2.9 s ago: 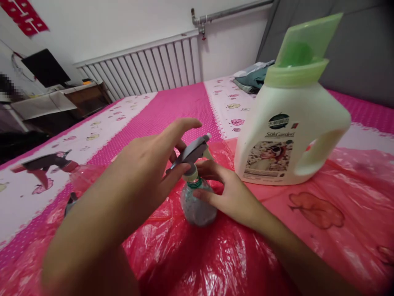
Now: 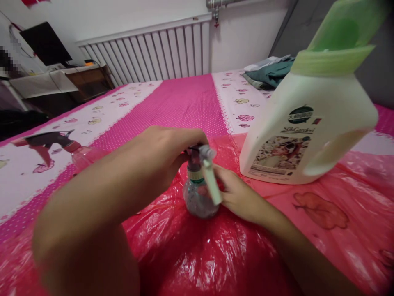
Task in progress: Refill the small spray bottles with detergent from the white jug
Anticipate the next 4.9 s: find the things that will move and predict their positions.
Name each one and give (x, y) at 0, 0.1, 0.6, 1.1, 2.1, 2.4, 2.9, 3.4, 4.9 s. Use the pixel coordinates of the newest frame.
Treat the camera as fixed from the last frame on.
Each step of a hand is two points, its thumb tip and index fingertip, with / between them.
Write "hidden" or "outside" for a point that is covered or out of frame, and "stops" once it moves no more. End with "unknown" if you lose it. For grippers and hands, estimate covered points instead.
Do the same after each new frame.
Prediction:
gray spray head with pale green trigger: hidden (191, 165) (189, 159) (193, 165) (194, 159) (208, 150) (209, 151) (210, 165) (189, 166)

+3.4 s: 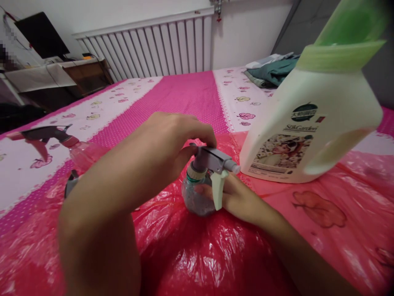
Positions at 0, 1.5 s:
gray spray head with pale green trigger: (211, 162) (189, 163)
left hand: (204, 144)/(211, 150) (182, 147)/(210, 139)

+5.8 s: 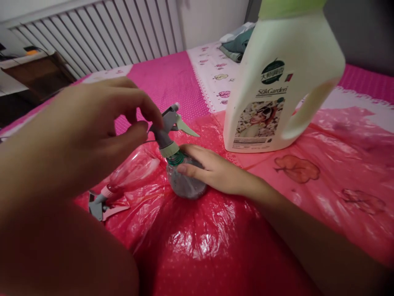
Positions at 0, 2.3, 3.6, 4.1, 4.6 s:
gray spray head with pale green trigger: (167, 127) (157, 136) hidden hidden hidden
left hand: (153, 115)/(157, 119) (161, 126)/(165, 95) unknown

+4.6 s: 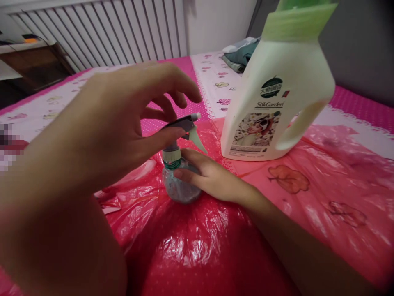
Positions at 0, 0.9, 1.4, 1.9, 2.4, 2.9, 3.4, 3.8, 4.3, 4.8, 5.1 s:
gray spray head with pale green trigger: hidden (173, 131) (175, 143) (168, 139) (163, 136) (180, 136) (160, 136) (170, 132) (157, 146) (172, 128) (173, 125)
right hand: (169, 172)/(170, 167) (166, 171)/(164, 164) (168, 170)/(165, 163) (166, 172)/(164, 163) (165, 171)/(166, 164) (167, 173)/(161, 159) (166, 169)/(163, 161) (165, 170)/(163, 164) (166, 170)/(164, 164) (166, 171)/(159, 159) (166, 169)/(165, 164)

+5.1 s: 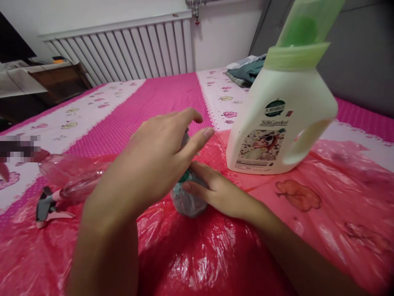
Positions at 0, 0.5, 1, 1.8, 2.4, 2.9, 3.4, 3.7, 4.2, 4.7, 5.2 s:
gray spray head with pale green trigger: (185, 141) (193, 166) (194, 166) (197, 166) (186, 173) (182, 167) (179, 162) (177, 159) (182, 164) (180, 170) (184, 171)
left hand: (214, 124)/(201, 124) (238, 113)/(226, 130) unknown
right hand: (177, 183)/(175, 176) (177, 184)/(177, 180) (179, 183)/(176, 176) (181, 184)/(175, 177) (180, 184)/(177, 177) (179, 184)/(172, 173) (179, 182)/(179, 179) (180, 181)/(177, 175) (178, 183)/(178, 177) (178, 184)/(180, 180) (179, 187)/(183, 183)

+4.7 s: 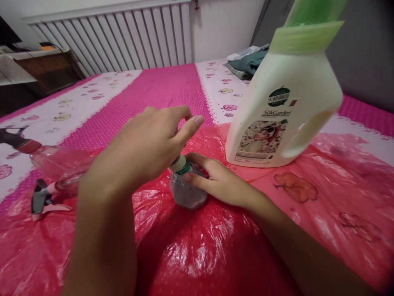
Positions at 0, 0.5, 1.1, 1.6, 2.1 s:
gray spray head with pale green trigger: (178, 161) (182, 163) (185, 164) hidden hidden
small round clear bottle with green neck: (188, 188) (189, 190) (192, 190) (185, 193) (189, 199)
left hand: (205, 117)/(187, 138) (210, 126)/(194, 142) (209, 127)/(193, 138) (209, 130)/(195, 137) (217, 135)/(213, 128)

